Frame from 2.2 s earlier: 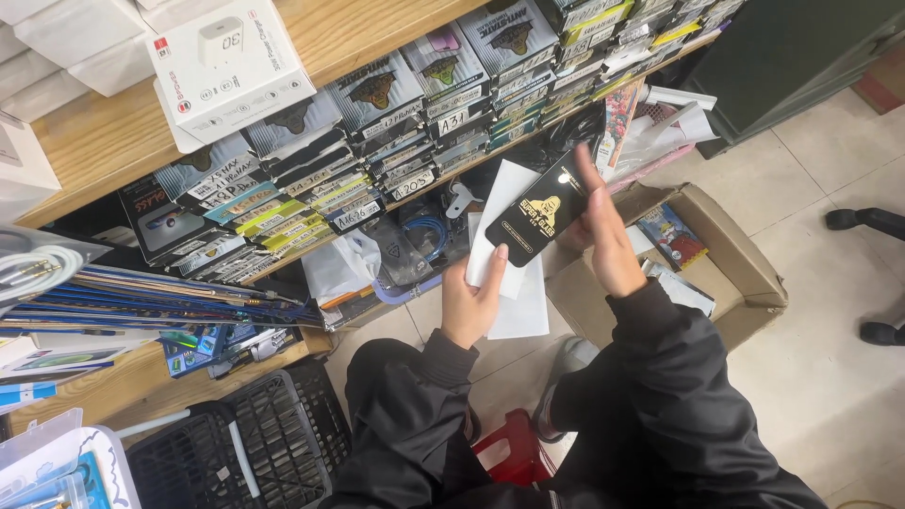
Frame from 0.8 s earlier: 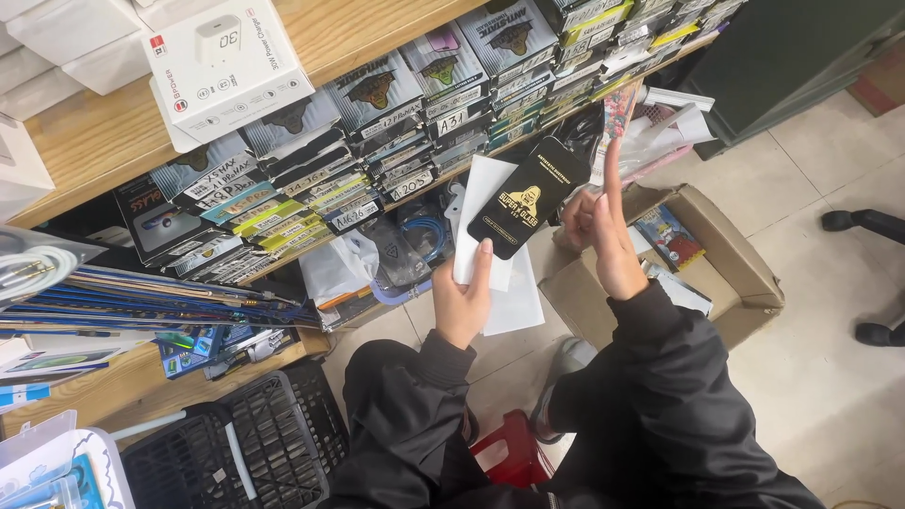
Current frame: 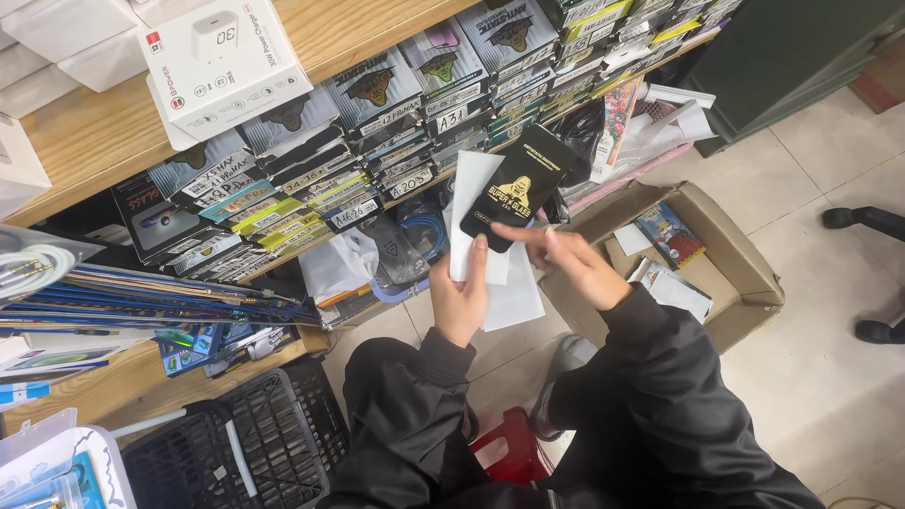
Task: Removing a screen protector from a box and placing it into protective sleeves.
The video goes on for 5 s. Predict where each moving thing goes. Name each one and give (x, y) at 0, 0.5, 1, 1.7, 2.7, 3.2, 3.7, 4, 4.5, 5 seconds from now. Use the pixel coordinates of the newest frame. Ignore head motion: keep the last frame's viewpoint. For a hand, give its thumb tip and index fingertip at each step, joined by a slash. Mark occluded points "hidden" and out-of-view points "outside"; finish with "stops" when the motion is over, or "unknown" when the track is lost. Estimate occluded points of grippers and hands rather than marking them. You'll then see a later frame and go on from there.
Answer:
black screen protector with gold logo: (516, 189) (533, 198) (519, 193) (541, 207) (537, 201) (544, 210) (533, 205) (521, 198) stops
left hand: (483, 238)/(489, 245) (501, 242)/(500, 255) (485, 243)/(489, 250) (507, 248)/(504, 258) (491, 246)/(496, 254) (505, 248)/(502, 257) (497, 245)/(497, 253) (480, 240)/(484, 247) stops
right hand: (550, 227)/(493, 232) (588, 203)/(587, 150) (522, 253)/(489, 224) (610, 194)/(582, 151) (518, 249)/(475, 235) (596, 199)/(544, 172) (561, 210)/(545, 156) (514, 260)/(476, 230) (593, 209)/(526, 196) (583, 211)/(559, 159)

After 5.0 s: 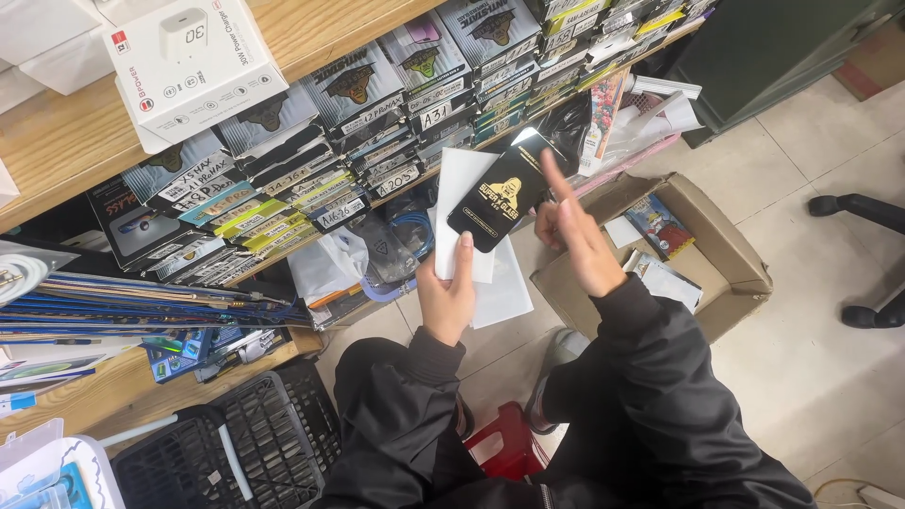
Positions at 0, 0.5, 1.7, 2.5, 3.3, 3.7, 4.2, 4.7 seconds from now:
black screen protector with gold logo: (506, 189) (501, 188) (510, 192) (529, 206) (523, 196) (523, 200) (528, 199) (556, 201)
white protective sleeves: (479, 247) (476, 246) (480, 248) (492, 254) (489, 248) (488, 252) (491, 250) (506, 254)
left hand: (472, 238)/(477, 244) (463, 235)/(469, 237) (471, 237)/(477, 245) (490, 244)/(489, 251) (476, 243)/(481, 246) (484, 244)/(484, 248) (488, 243)/(486, 246) (525, 271)/(512, 248)
right hand: (570, 205)/(545, 153) (508, 251)/(466, 247) (506, 253)/(469, 213) (615, 182)/(556, 147) (510, 250)/(470, 231) (583, 204)/(522, 186) (528, 220)/(524, 214) (553, 219)/(550, 214)

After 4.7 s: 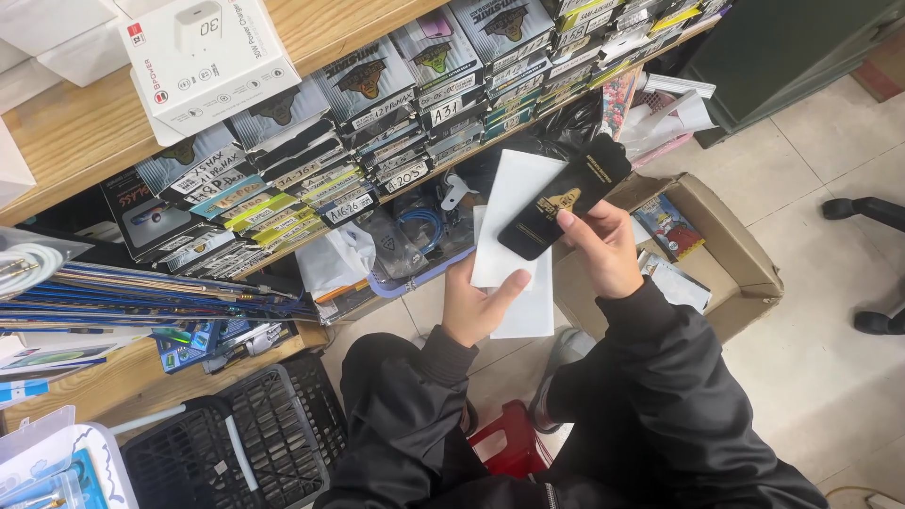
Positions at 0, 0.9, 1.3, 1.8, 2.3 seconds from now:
black screen protector with gold logo: (564, 198) (608, 173) (580, 191) (569, 194) (564, 203)
white protective sleeves: (513, 250) (523, 283) stops
left hand: (532, 267)/(520, 244) (526, 261)/(519, 270) stops
right hand: (561, 216)/(558, 210) (600, 193)/(595, 191) (571, 214)/(568, 208) (566, 214)/(559, 198) (554, 220)/(549, 212)

